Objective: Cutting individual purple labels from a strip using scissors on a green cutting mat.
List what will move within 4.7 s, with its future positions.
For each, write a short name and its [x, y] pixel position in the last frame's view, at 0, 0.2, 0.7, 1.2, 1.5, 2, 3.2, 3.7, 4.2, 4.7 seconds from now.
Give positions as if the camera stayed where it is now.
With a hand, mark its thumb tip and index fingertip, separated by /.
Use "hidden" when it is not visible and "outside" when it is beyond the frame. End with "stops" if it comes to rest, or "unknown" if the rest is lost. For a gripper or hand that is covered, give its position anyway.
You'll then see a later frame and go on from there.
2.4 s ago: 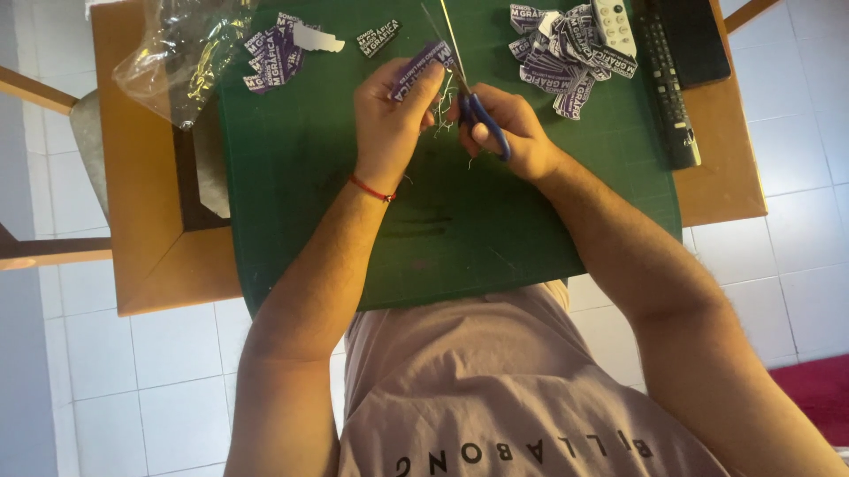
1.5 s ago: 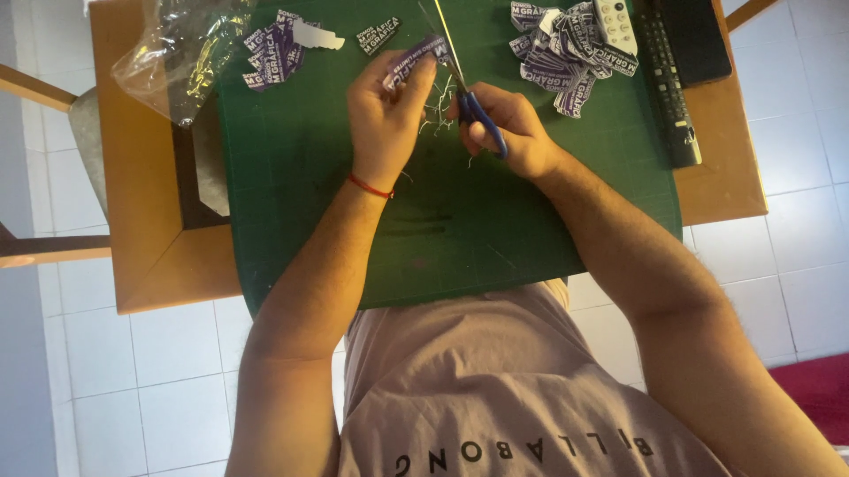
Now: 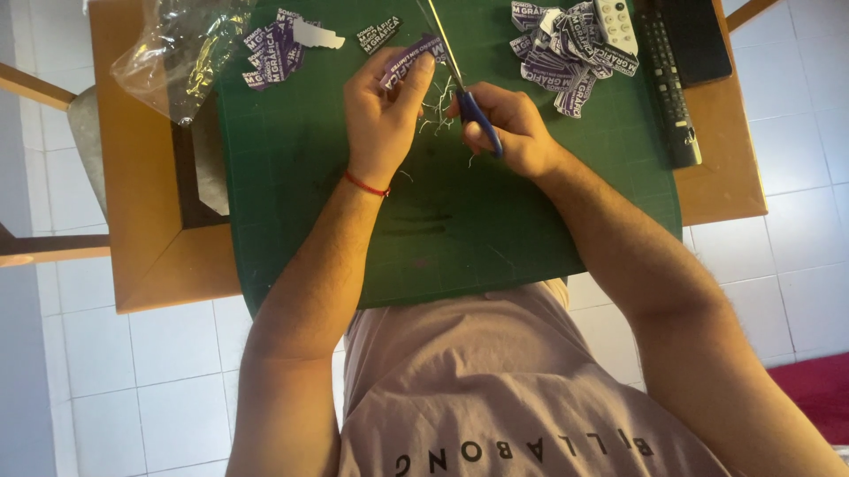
blue-handled scissors: [462, 89] [461, 88] [461, 89] [460, 86] [451, 94] [448, 97] [457, 94] [479, 75] [549, 22] [554, 25]
purple printed label: [411, 62] [411, 61] [409, 61] [323, 32] [295, 25] hidden [297, 22] stops
purple label with white backing: [317, 36] [317, 36] [317, 36] [317, 36] [317, 36] [327, 37] [310, 54] stops
left hand: [428, 63]/[429, 67] [428, 62]/[429, 64] [427, 61]/[428, 63] [338, 33]/[331, 22] [294, 26]/[242, 2] [294, 70]/[317, 11] [299, 58]/[267, 32] [444, 132]/[427, 42] [463, 161]/[384, 72] [486, 211]/[485, 105]
right hand: [471, 129]/[451, 117] [469, 127]/[450, 117] [464, 129]/[450, 118] [466, 122]/[448, 115] [456, 132]/[443, 120] [453, 137]/[443, 125] [476, 135]/[446, 125] [512, 106]/[484, 111] [569, 61]/[514, 56] [572, 65]/[516, 58]

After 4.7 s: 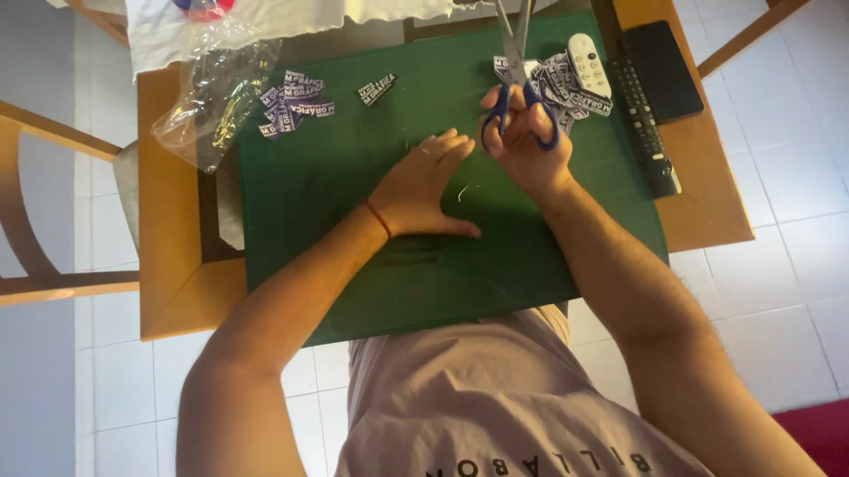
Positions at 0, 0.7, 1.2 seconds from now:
blue-handled scissors: [517, 77] [499, 88] [498, 88]
left hand: [475, 240]/[470, 145] [474, 156]/[451, 100] [455, 172]/[405, 92]
right hand: [535, 109]/[489, 105] [516, 122]/[475, 114] [516, 124]/[475, 115]

